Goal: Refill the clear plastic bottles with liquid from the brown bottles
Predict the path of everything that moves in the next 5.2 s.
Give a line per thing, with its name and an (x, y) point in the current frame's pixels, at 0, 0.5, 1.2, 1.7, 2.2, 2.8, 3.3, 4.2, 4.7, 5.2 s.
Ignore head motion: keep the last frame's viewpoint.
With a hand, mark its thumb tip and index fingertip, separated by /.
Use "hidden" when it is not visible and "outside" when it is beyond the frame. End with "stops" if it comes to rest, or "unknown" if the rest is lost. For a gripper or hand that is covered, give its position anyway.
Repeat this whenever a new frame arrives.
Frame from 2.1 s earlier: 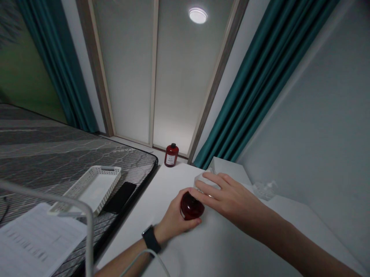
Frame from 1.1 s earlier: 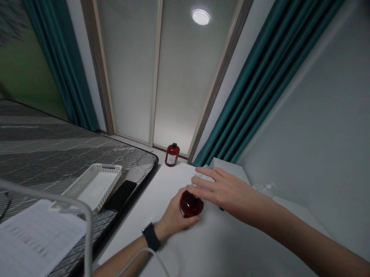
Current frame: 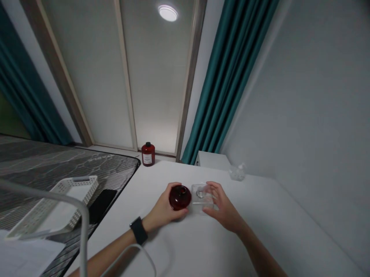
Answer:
brown bottle with white label: (180, 198) (179, 195) (177, 193) (177, 194) (178, 193) (177, 191) (179, 187) (182, 184) stops
clear square plastic bottle: (202, 198) (202, 206) (203, 210) (202, 211) (202, 211) (202, 211) (202, 211) (202, 211) stops
white pump dispenser top: hidden (211, 185) (211, 185) (213, 187) (203, 166) (183, 175) (184, 174) (210, 191) (204, 199) (203, 201)
left hand: (185, 210)/(181, 186) (184, 199)/(181, 180) (177, 197)/(175, 178) (175, 195)/(174, 179) (177, 197)/(176, 181) (177, 197)/(180, 176) (180, 192)/(178, 175) (196, 218)/(199, 198) (199, 216)/(201, 197) (197, 218)/(198, 195)
right hand: (203, 207)/(206, 185) (208, 207)/(206, 196) (206, 221)/(208, 194) (213, 190)/(212, 184) (205, 167)/(202, 163) (183, 181)/(176, 170) (184, 179)/(180, 169) (208, 194)/(206, 187) (201, 204)/(198, 197) (202, 208)/(202, 190)

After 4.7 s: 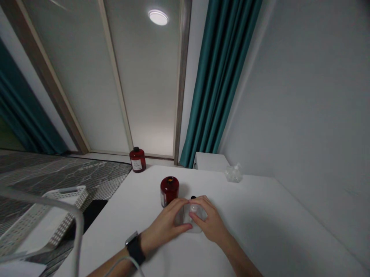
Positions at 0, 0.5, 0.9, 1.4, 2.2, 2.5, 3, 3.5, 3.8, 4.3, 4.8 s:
left hand: (190, 226)/(192, 204) (188, 229)/(188, 202) (189, 229)/(192, 205) (189, 229)/(192, 207) (189, 230)/(192, 206) (189, 230)/(193, 207) (189, 229)/(189, 200) (189, 228)/(189, 200) (189, 230)/(189, 200) (187, 232)/(187, 199) (184, 233)/(186, 200)
right hand: (192, 212)/(188, 205) (193, 217)/(192, 196) (194, 218)/(193, 194) (198, 219)/(195, 191) (200, 218)/(194, 193) (198, 217)/(195, 192) (195, 217)/(195, 191) (195, 217)/(191, 194) (195, 218)/(191, 194) (192, 218)/(190, 196) (192, 221)/(188, 198)

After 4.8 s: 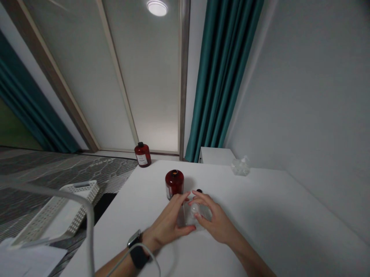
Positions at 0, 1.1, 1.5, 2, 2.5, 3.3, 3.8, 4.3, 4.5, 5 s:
clear square plastic bottle: (194, 215) (142, 187) (143, 184) stops
black screw cap: (199, 191) (199, 191) (199, 191) (198, 188) (193, 161) (170, 173) stops
left hand: (189, 225)/(189, 193) (151, 186)/(152, 168) (175, 189)/(169, 170) (175, 191)/(171, 171) (168, 191)/(171, 178) (164, 188)/(171, 180) stops
right hand: (196, 214)/(192, 191) (206, 200)/(199, 189) (206, 195)/(200, 190) (197, 190)/(196, 187) (195, 159)/(192, 161) (173, 176)/(174, 174) (175, 177)/(172, 170) stops

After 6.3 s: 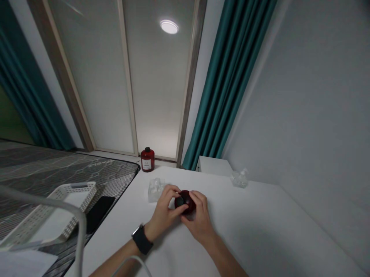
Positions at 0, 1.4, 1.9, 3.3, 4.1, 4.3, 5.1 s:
brown bottle with white label: (186, 202) (199, 204) (201, 210) (199, 212) (180, 185) (178, 182) (193, 178)
clear square plastic bottle: (155, 192) (155, 192) (155, 192) (155, 189) (160, 190) (161, 190) (180, 179)
white pump dispenser top: (157, 183) (157, 183) (157, 183) (156, 182) (160, 183) (160, 183) (181, 173)
black screw cap: (179, 202) (203, 183) (204, 185) (205, 190) (183, 173) (181, 169) (196, 166)
left hand: (187, 205)/(181, 200) (186, 205)/(192, 194) (197, 234)/(194, 193) (157, 186)/(156, 174) (159, 189)/(161, 182) (159, 189)/(161, 182) (181, 179)/(180, 171)
right hand: (186, 211)/(190, 193) (204, 197)/(206, 185) (211, 193)/(205, 187) (208, 196)/(203, 189) (184, 179)/(182, 171) (182, 175)/(181, 167) (196, 170)/(196, 164)

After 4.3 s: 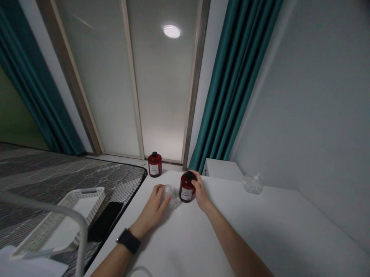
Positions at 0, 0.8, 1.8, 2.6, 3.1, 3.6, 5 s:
brown bottle with white label: (187, 188) (203, 183) stops
brown bottle with white label: (155, 165) (155, 165) (156, 165) (169, 183) (196, 213) (197, 217) (197, 211)
clear square plastic bottle: (170, 197) (190, 185) stops
white pump dispenser top: (169, 189) (190, 178) stops
black screw cap: (190, 175) (206, 171) stops
black screw cap: (154, 154) (154, 154) (155, 155) (171, 171) (216, 215) (211, 218) (212, 213)
left hand: (169, 196)/(170, 188) (190, 185)/(189, 176) (162, 160)/(156, 156) (175, 183)/(170, 170) (202, 223)/(209, 203) (199, 226)/(206, 204) (202, 220)/(202, 198)
right hand: (192, 181)/(190, 173) (205, 175)/(206, 168) (192, 207)/(187, 196) (197, 203)/(193, 193) (212, 214)/(209, 211) (210, 223)/(203, 216) (212, 218)/(210, 202)

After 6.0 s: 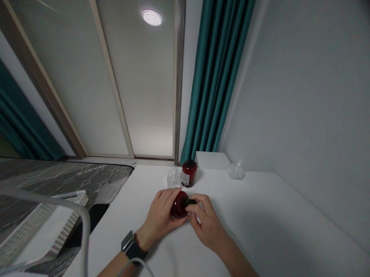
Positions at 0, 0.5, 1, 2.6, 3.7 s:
brown bottle with white label: (179, 205) (169, 195) (167, 189) stops
clear square plastic bottle: (236, 172) (236, 172) (236, 172) hidden (190, 230)
black screw cap: (192, 203) (200, 196) stops
left hand: (184, 212)/(182, 190) (173, 195)/(166, 177) (171, 195)/(157, 176) (187, 219)/(194, 214) (192, 223)/(192, 218)
right hand: (195, 211)/(185, 209) (200, 198)/(198, 195) (201, 197)/(200, 195) unknown

